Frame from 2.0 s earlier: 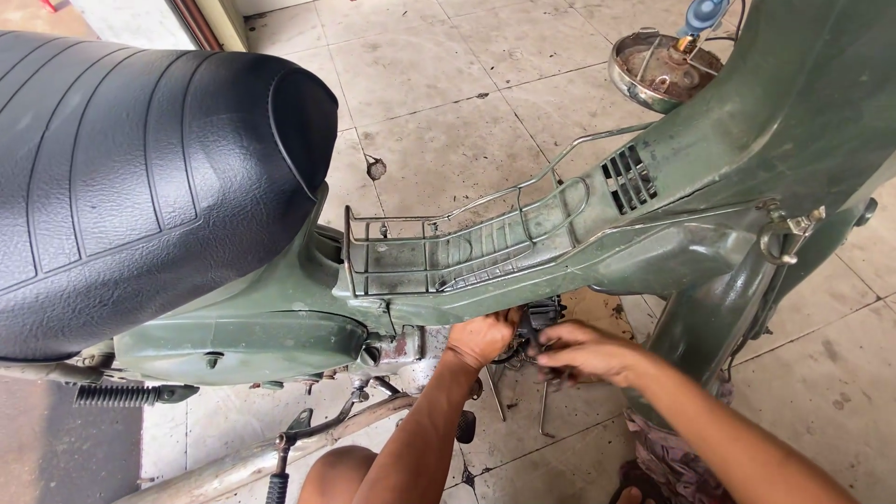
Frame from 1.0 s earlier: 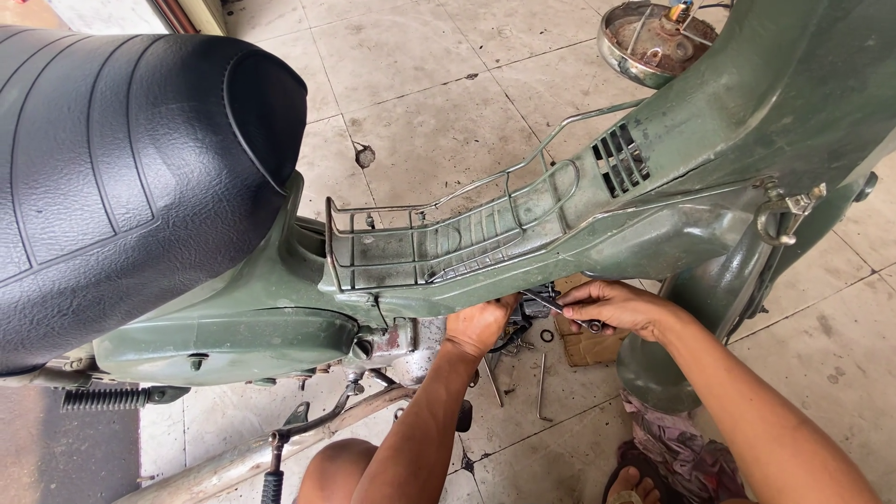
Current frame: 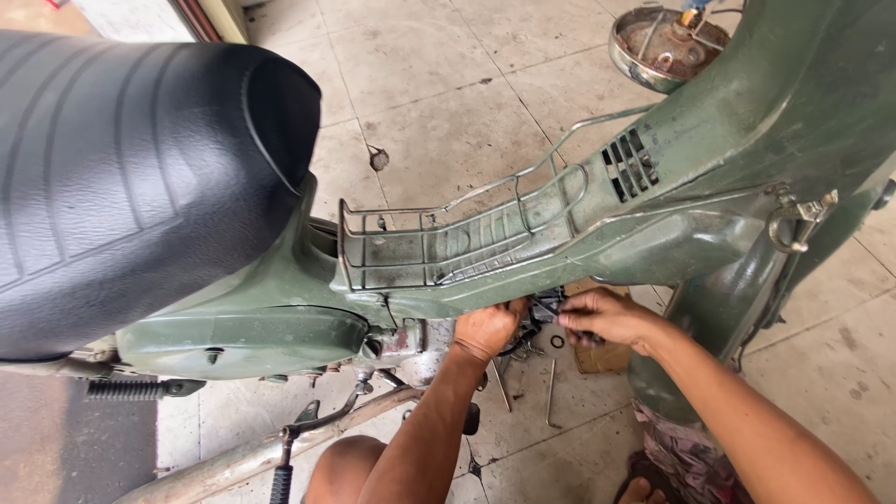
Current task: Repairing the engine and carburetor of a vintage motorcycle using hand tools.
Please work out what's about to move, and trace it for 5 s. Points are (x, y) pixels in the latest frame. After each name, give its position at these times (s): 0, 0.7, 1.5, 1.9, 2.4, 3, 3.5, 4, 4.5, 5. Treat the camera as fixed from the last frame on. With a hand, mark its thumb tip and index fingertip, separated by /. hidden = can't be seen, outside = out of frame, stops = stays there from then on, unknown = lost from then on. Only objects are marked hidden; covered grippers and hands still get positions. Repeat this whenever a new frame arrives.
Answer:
metal wrench: (557, 315) (558, 305) (554, 309) (540, 326) (552, 317) (559, 308) (539, 325) (517, 331) (518, 329) (562, 305)
right hand: (560, 317)/(556, 325) (566, 309)/(558, 307) (562, 315)/(554, 316) (539, 330)/(536, 334) (559, 319)/(551, 321) (568, 309)/(561, 316) (536, 328)/(534, 331) (512, 327)/(515, 324) (519, 328)/(520, 330) (563, 303)/(557, 313)

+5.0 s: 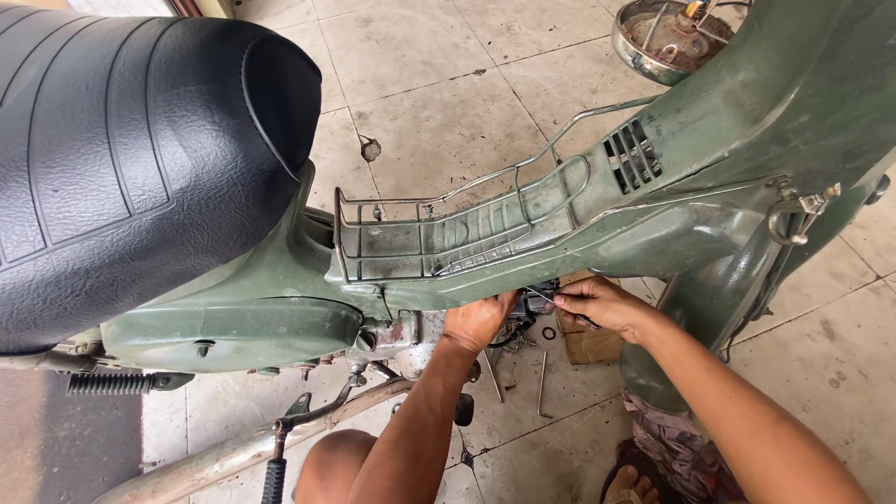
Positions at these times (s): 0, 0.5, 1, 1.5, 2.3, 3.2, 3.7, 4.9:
metal wrench: (554, 302) (529, 322) (538, 311) (531, 324) (547, 311) (520, 329) (564, 309) (541, 333)
left hand: (501, 296)/(507, 290) (502, 294)/(505, 293) (503, 294)/(509, 290) (502, 302)/(512, 293) (504, 299)/(510, 293) (508, 305)/(503, 298) (522, 310)/(525, 300) (531, 327)/(529, 300)
right hand: (555, 301)/(549, 310) (524, 323)/(521, 331) (548, 307)/(534, 318) (539, 332)/(531, 336) (553, 315)/(554, 315) (523, 350)/(511, 338) (584, 318)/(579, 322) (543, 345)/(529, 349)

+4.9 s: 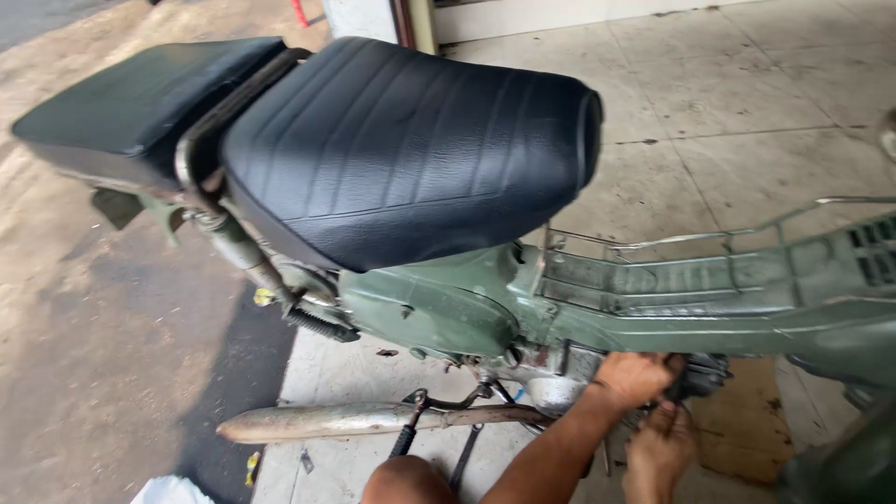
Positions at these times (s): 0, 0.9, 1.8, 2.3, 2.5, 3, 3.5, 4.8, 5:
metal wrench: (669, 395) (641, 385) (646, 391) (649, 392) (640, 384) (682, 383) (678, 386) (681, 385) (616, 385)
left hand: (661, 385)/(666, 358) (627, 366)/(636, 351) (626, 359)/(639, 345) stops
right hand: (670, 407)/(651, 408) (633, 399)/(615, 399) (644, 409)/(623, 415) (648, 411)/(630, 410) (634, 404)/(614, 413) (700, 405)/(676, 400) (706, 407)/(680, 429) (713, 403)/(687, 423) (619, 398)/(594, 424)

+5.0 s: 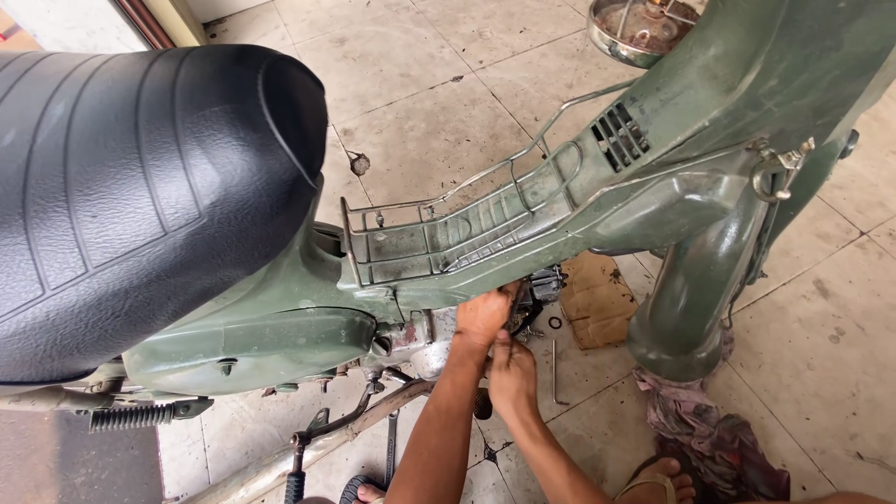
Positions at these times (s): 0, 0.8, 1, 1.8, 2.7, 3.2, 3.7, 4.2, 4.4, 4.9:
metal wrench: (505, 325) (529, 323) (512, 327) (549, 306) (545, 312) (536, 321) (550, 309) (496, 331) (531, 318) (559, 298)
right hand: (510, 336)/(499, 368) (533, 348)/(520, 359) (510, 340)/(515, 373) (574, 316)/(557, 343) (569, 334)/(554, 334) (544, 338)/(538, 365) (574, 312)/(564, 340) (490, 344)/(487, 375) (535, 334)/(533, 367) (589, 294)/(583, 324)

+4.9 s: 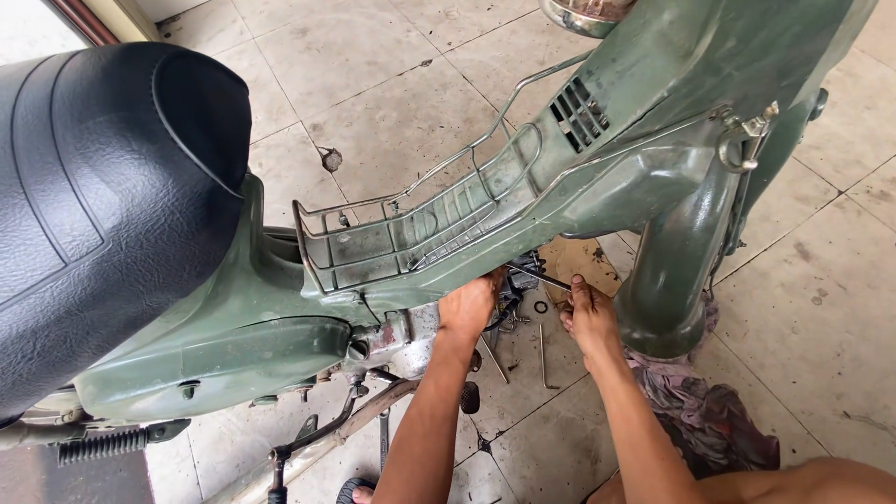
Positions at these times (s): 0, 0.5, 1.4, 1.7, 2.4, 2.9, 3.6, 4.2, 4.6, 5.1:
metal wrench: (547, 280) (550, 273) (521, 298) (541, 284) (508, 303) (533, 291) (532, 297) (486, 313) (530, 293) (533, 295)
right hand: (577, 274)/(572, 305) (583, 269)/(570, 296) (535, 321)/(521, 347) (569, 293)/(558, 308) (511, 330)/(498, 352) (558, 295)/(545, 324) (555, 304)/(535, 331) (483, 335)/(475, 354) (559, 305)/(543, 328) (560, 307)/(541, 330)

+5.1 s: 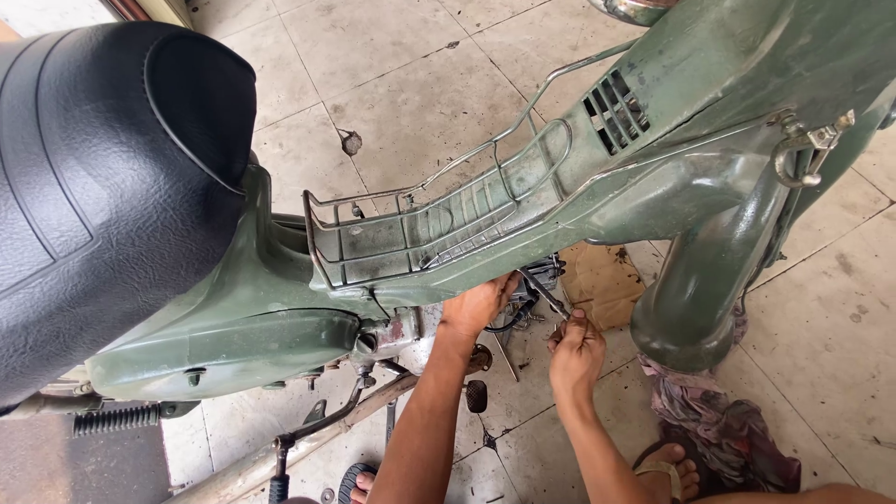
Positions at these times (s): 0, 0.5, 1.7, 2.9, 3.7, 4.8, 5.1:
metal wrench: (550, 300) (534, 306) (561, 287) (569, 288) (545, 301) (549, 296) (557, 292)
left hand: (514, 282)/(515, 268) (513, 279)/(515, 264) (512, 276)/(517, 260) (508, 277)/(516, 261) (514, 276)/(512, 250) (504, 283)/(514, 260) (512, 285)/(519, 261)
right hand: (578, 315)/(557, 337) (546, 326)/(525, 359) (591, 305)/(579, 305) (601, 289)/(585, 315) (569, 316)/(547, 344) (576, 302)/(552, 332) (586, 296)/(567, 328)

